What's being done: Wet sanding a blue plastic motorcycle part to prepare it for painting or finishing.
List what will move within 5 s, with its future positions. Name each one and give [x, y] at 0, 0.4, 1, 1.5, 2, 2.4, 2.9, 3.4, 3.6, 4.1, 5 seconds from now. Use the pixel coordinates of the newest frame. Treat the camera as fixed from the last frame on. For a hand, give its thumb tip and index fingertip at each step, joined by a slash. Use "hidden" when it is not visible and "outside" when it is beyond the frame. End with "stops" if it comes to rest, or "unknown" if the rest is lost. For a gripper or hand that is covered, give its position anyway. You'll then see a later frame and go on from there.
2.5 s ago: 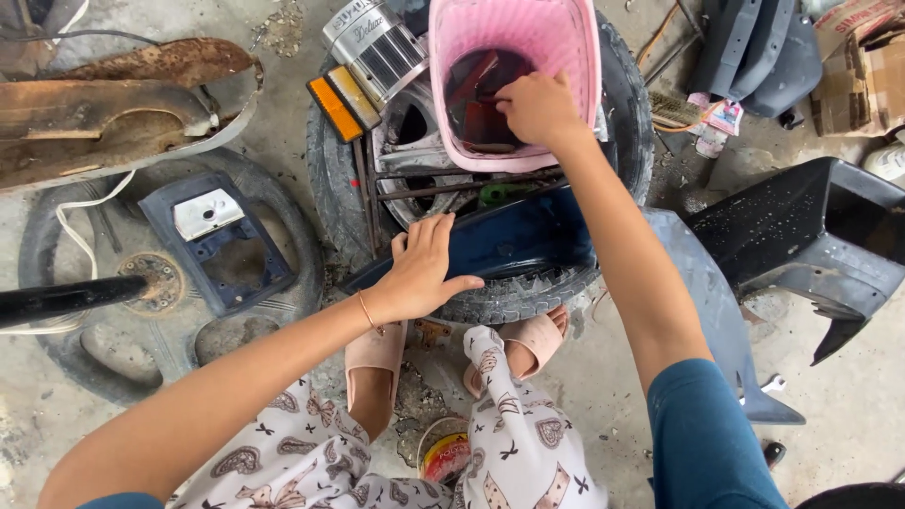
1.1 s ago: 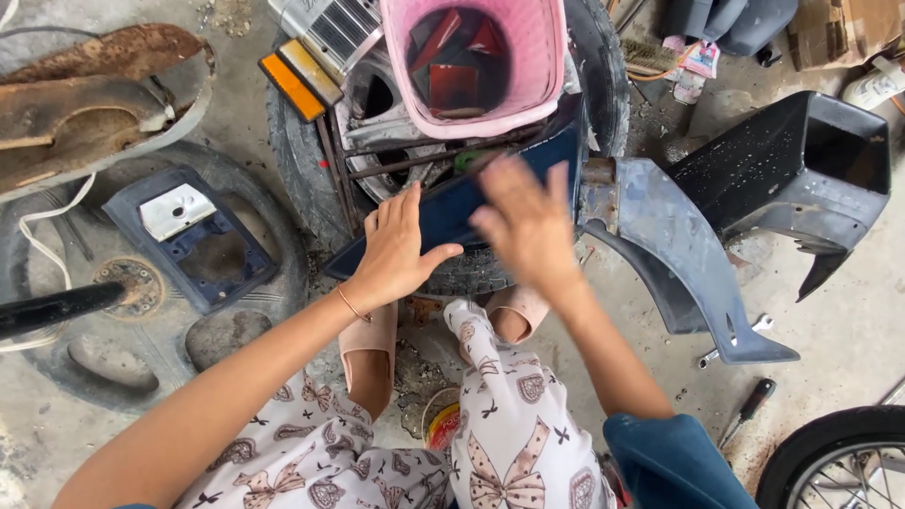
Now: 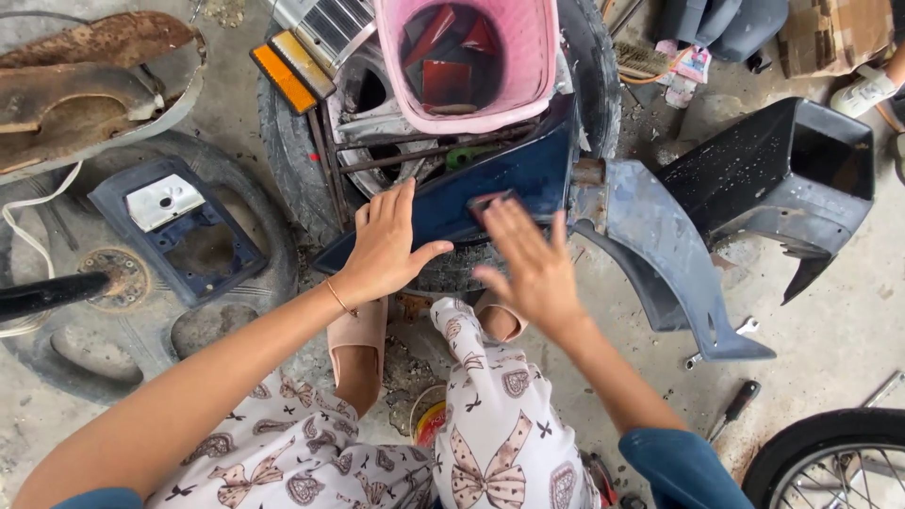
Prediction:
blue plastic motorcycle fairing: [526, 177] [519, 178] [522, 189] [517, 193] [528, 191] [524, 194] [537, 199] [529, 189] [524, 184] [510, 182] [518, 183]
small reddish sandpaper piece: [492, 206] [539, 178] [544, 148] [518, 163] [477, 189] [580, 133] [493, 204] [447, 195] [521, 151] [541, 135] [551, 191]
left hand: [449, 243]/[414, 182] [448, 243]/[412, 180] [446, 255]/[419, 196] [451, 265]/[416, 188] [452, 270]/[419, 198] [452, 266]/[418, 193] [452, 275]/[420, 197] [444, 262]/[416, 193] [450, 259]/[415, 188] [448, 246]/[410, 186] [448, 248]/[410, 186]
right hand: [464, 276]/[482, 213] [502, 237]/[525, 182] [482, 206]/[528, 148] [467, 230]/[506, 167] [442, 270]/[466, 193] [513, 187]/[562, 131] [438, 277]/[483, 210] [401, 282]/[431, 200] [470, 212]/[506, 151] [491, 184]/[526, 133] [522, 224]/[537, 195]

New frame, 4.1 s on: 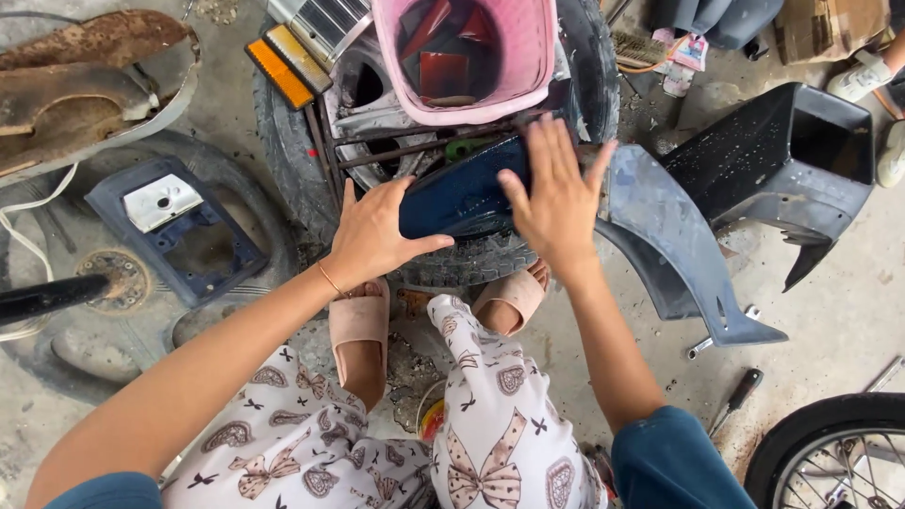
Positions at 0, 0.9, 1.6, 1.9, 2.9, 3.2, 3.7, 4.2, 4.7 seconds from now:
small reddish sandpaper piece: [543, 124] [554, 181] [598, 218] [602, 227] [429, 188] [423, 189] [491, 150] [563, 121] [427, 194]
left hand: [452, 239]/[412, 179] [452, 241]/[411, 179] [455, 243]/[414, 180] [453, 242]/[413, 181] [435, 243]/[407, 184] [427, 240]/[401, 186] [446, 242]/[408, 185] [447, 243]/[407, 185] [436, 244]/[407, 186]
right hand: [493, 174]/[528, 123] [525, 215]/[540, 185] [611, 226]/[604, 209] [614, 238]/[612, 217] [398, 245]/[418, 193] [404, 248]/[410, 195] [459, 196]/[480, 150] [507, 163]/[547, 118] [390, 270]/[409, 200]

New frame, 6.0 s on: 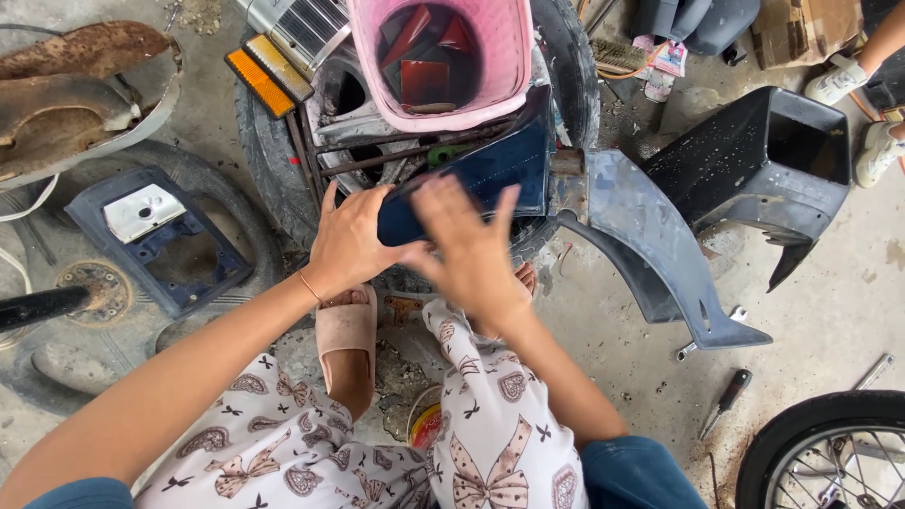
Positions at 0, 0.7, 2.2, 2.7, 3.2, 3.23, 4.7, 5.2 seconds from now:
small reddish sandpaper piece: [430, 185] [410, 202] hidden [411, 198] [409, 201] [409, 202] [525, 132] [525, 133]
right hand: [390, 262]/[415, 191] [379, 271]/[390, 212] unknown

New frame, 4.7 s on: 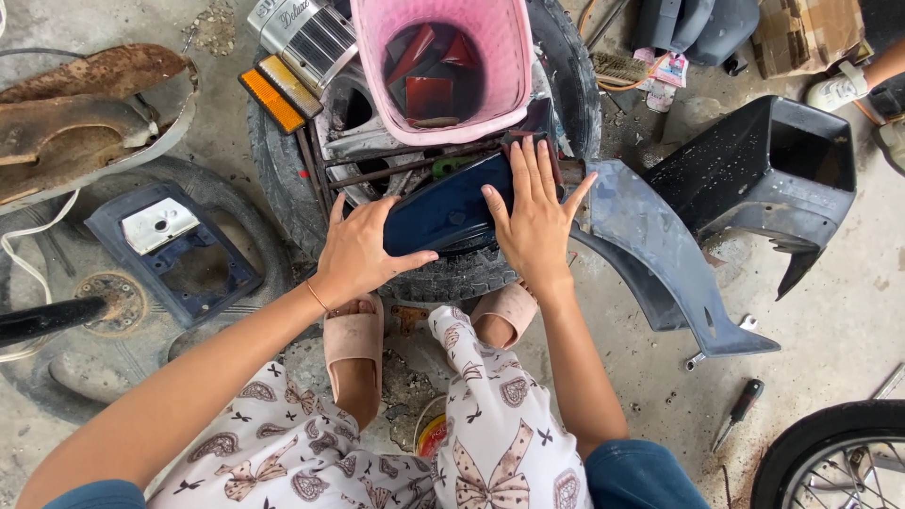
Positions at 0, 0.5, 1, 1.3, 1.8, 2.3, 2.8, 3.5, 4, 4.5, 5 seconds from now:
small reddish sandpaper piece: [527, 144] [527, 145] [413, 209] [414, 207] [414, 207] [452, 178] [411, 214] [410, 199] [418, 195] [524, 147] [535, 162]
right hand: [482, 186]/[513, 146] [483, 187]/[514, 147] [385, 272]/[396, 216] [385, 272]/[397, 215] [385, 273]/[397, 215] [427, 231]/[440, 184] [378, 292]/[393, 223] [374, 273]/[393, 204] [379, 272]/[401, 199] [470, 194]/[509, 143] [491, 211]/[523, 161]

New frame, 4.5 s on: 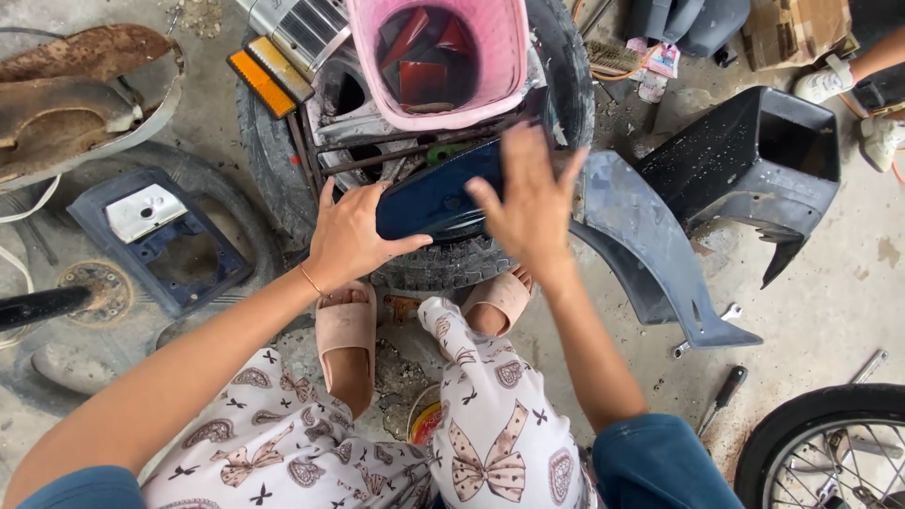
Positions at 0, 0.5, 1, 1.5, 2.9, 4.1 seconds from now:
small reddish sandpaper piece: [520, 131] [531, 147] [490, 191] [418, 194] [531, 126] [454, 200]
left hand: [426, 240]/[386, 188] [425, 242]/[387, 189] [427, 244]/[389, 188] [425, 243]/[388, 185] [433, 239]/[362, 146] [428, 242]/[389, 184]
right hand: [466, 179]/[505, 127] [487, 195]/[519, 145] [469, 252]/[483, 194] [400, 264]/[408, 201] [499, 163]/[519, 124] [441, 244]/[441, 210]

